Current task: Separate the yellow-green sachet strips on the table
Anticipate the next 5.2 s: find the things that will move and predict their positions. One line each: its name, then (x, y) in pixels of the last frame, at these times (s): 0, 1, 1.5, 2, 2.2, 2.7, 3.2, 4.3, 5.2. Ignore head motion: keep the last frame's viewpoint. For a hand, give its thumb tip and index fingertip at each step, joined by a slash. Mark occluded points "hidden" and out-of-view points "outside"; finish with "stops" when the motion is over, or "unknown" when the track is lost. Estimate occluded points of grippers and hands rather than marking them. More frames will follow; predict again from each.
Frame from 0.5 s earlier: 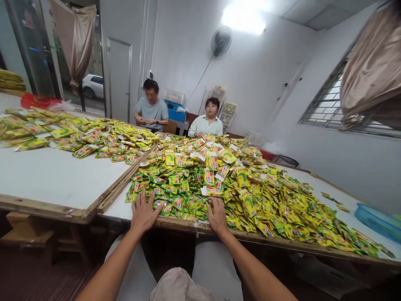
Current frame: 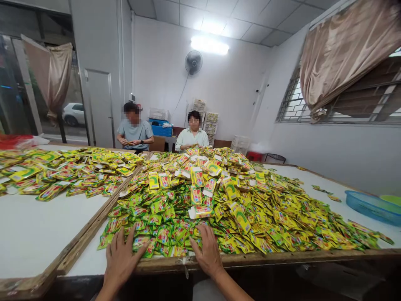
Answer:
left hand: (143, 243)/(132, 226) (125, 251)/(137, 236) (170, 239)/(168, 226) (172, 229)/(173, 216) (191, 241)/(193, 232) (193, 232)/(192, 242) (196, 228)/(193, 235) (194, 217)/(190, 223) (177, 252)/(177, 248)
right hand: (194, 238)/(194, 229) (187, 249)/(189, 234) (189, 245)/(190, 244) (197, 236)/(198, 242) (195, 237)/(198, 243) (199, 230)/(197, 236) (198, 231)/(199, 243) (218, 231)/(216, 234) (202, 233)/(201, 240)

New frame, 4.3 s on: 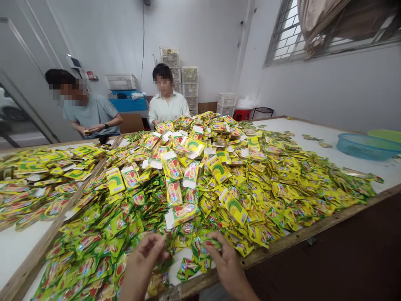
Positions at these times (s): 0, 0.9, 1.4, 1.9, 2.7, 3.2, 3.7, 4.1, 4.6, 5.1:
yellow printed carton with white flap: (182, 214) (182, 214) (182, 214) (182, 214) (155, 234) (151, 253) (152, 264) (146, 270) (146, 258) hidden
small green sachet: hidden hidden (165, 261) (180, 249) (163, 250) (159, 233) hidden hidden hidden hidden
left hand: (165, 242)/(164, 245) (155, 284)/(155, 276) (165, 266)/(162, 251) (179, 238)/(170, 230) (147, 232)/(149, 226) (154, 255)/(158, 241) (151, 271)/(157, 249) (153, 272)/(155, 250) unknown
right hand: (205, 245)/(205, 245) (184, 255)/(184, 260) (167, 258)/(171, 256) (180, 251)/(182, 243) (163, 255)/(161, 248) (166, 229)/(156, 229) (160, 240)/(148, 245) (155, 246)/(133, 244) (147, 268)/(130, 239) (175, 232)/(180, 210)

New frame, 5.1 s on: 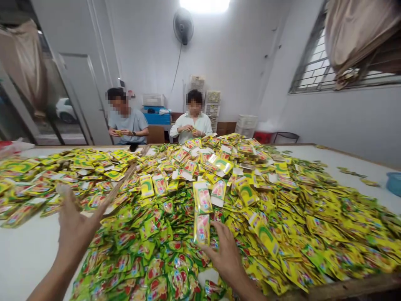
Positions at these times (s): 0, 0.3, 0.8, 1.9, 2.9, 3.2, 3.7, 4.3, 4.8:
yellow printed carton with white flap: (202, 229) (197, 227) (174, 247) (174, 255) (180, 255) (182, 254) (188, 275) (184, 276) (184, 244)
small green sachet: hidden hidden hidden (195, 293) (192, 249) (191, 237) (197, 255) hidden hidden
small yellow sachet: hidden hidden hidden hidden hidden hidden (227, 270) (207, 247) (198, 232)
left hand: (119, 203)/(92, 194) (172, 250)/(171, 251) (169, 252)/(166, 250) (188, 282)/(180, 288) unknown
right hand: (203, 246)/(207, 225) (198, 235)/(202, 225) (201, 272)/(196, 243) (197, 284)/(204, 290) (211, 247)/(209, 243) (238, 278)/(230, 274) (228, 270)/(231, 268) (210, 243)/(214, 244) (195, 226)/(193, 229)

